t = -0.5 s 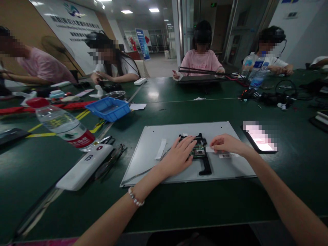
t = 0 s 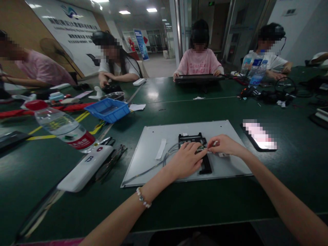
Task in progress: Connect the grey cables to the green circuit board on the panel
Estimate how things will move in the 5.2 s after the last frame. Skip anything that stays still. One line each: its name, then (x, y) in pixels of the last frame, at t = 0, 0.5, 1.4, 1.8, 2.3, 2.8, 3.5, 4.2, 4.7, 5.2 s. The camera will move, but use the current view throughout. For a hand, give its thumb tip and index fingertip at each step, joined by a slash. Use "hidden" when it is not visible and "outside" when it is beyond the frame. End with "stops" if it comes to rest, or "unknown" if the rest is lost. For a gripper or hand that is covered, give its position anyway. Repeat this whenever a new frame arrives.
long white tape strip: (161, 150) (161, 150) (166, 153) stops
left hand: (202, 161)/(208, 152) (196, 154)/(201, 140) (164, 144)/(163, 145) (166, 151)/(166, 151) (169, 160)/(167, 152) stops
right hand: (209, 151)/(208, 151) (209, 146)/(207, 145) (208, 144)/(204, 146) (207, 145)/(204, 146) (209, 140)/(205, 140) (211, 136)/(209, 136) (211, 138)/(207, 138) (211, 139)/(207, 139) (210, 144)/(207, 144) (210, 153)/(208, 152)

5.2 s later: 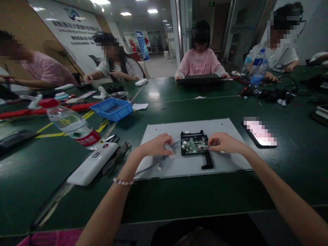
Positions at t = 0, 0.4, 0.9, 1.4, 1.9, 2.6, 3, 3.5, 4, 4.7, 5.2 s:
long white tape strip: (170, 150) (170, 151) (169, 148) (165, 144) (162, 139) stops
short white tape strip: (210, 148) (219, 139) (222, 138) (226, 138) (230, 138) stops
left hand: (173, 155)/(171, 147) (173, 154)/(171, 147) (168, 142)/(169, 141) (165, 136)/(167, 136) (187, 147)/(186, 132) (187, 148)/(186, 133) (187, 148)/(185, 133) (186, 147)/(185, 132) (186, 147)/(186, 133) (187, 147)/(187, 136) (186, 147)/(187, 136)
right hand: (211, 149)/(209, 148) (220, 137)/(220, 139) (218, 133)/(214, 133) (216, 134)/(213, 134) (203, 135)/(198, 129) (188, 134)/(186, 135) (192, 131)/(187, 131) (201, 127)/(197, 128) (199, 128)/(196, 127) stops

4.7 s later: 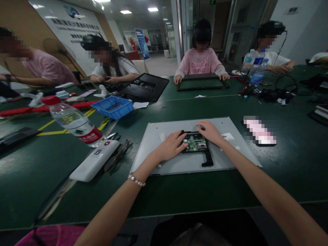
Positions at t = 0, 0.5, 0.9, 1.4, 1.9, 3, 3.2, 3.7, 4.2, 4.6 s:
long white tape strip: (162, 137) (162, 137) (162, 137) (162, 137) (162, 137) (162, 137) (162, 137) (162, 137) (164, 142) (170, 145)
left hand: (187, 145)/(188, 134) (187, 145)/(187, 134) (187, 145)/(188, 134) (187, 145)/(187, 134) (186, 144)/(187, 135) (187, 144)/(184, 128) (187, 144)/(184, 128) (185, 141)/(183, 126) (164, 136)/(164, 133) (165, 136)/(167, 137)
right hand: (199, 128)/(195, 127) (198, 127)/(195, 127) (202, 128)/(198, 125) (201, 128)/(198, 128) (200, 127)/(198, 126) (198, 133)/(197, 135) (199, 132)/(198, 135) (197, 132)/(196, 133) (196, 133)/(194, 135) (194, 135)/(190, 135)

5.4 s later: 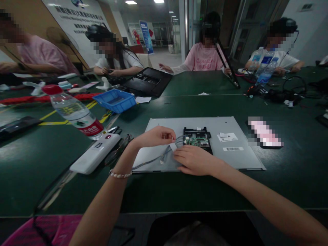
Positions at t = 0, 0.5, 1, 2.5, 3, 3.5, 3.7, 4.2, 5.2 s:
short white tape strip: (232, 137) (232, 137) (232, 137) (214, 143) (214, 143) (215, 143) hidden hidden hidden
left hand: (174, 141)/(174, 143) (172, 149)/(173, 144) (174, 156)/(174, 143) (203, 146)/(211, 140) (209, 145)/(215, 141) (210, 148)/(213, 146) stops
right hand: (178, 169)/(174, 160) (176, 175)/(174, 165) (189, 161)/(183, 156) (217, 143)/(214, 142) (215, 143)/(214, 141) (214, 145)/(211, 143) stops

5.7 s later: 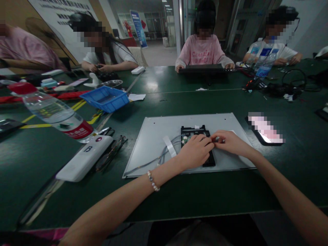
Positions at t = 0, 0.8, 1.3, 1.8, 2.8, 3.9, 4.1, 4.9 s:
long white tape strip: (170, 146) (170, 146) (170, 146) (170, 146) (170, 146) (170, 147) (165, 138) (160, 133)
tiny white tape piece: (197, 126) (197, 126) (197, 126) (197, 126) (197, 126) (197, 126) (198, 127) (210, 120)
left hand: (210, 152)/(212, 148) (210, 153)/(214, 148) (178, 129)/(181, 128) (183, 138)/(186, 126) (186, 147)/(188, 131) (166, 138)/(167, 140) (160, 132)/(161, 134) (190, 147)/(191, 132)
right hand: (215, 144)/(210, 143) (215, 144)/(211, 143) (215, 144)/(210, 142) (215, 141)/(211, 142) (215, 140)/(210, 140) (205, 126)/(201, 123) (200, 130)/(196, 126) (211, 120)/(207, 121)

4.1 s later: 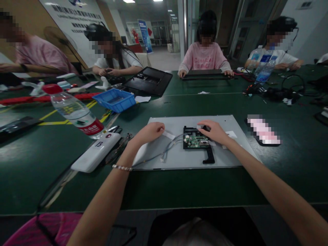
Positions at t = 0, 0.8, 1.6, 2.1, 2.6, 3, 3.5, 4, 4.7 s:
short white tape strip: (212, 143) (212, 143) (212, 143) (212, 144) (212, 145) (213, 142) (212, 147) (216, 144) (225, 138)
tiny white tape piece: (199, 126) (211, 120) stops
left hand: (164, 131)/(165, 132) (191, 144)/(193, 131) stops
right hand: (200, 129)/(197, 126) (211, 121)/(208, 121) (211, 136)/(209, 136) (217, 151)/(210, 143) (215, 151)/(211, 146) (218, 145)/(214, 142) (213, 150)/(212, 148) (219, 144)/(218, 146) (209, 127)/(206, 121)

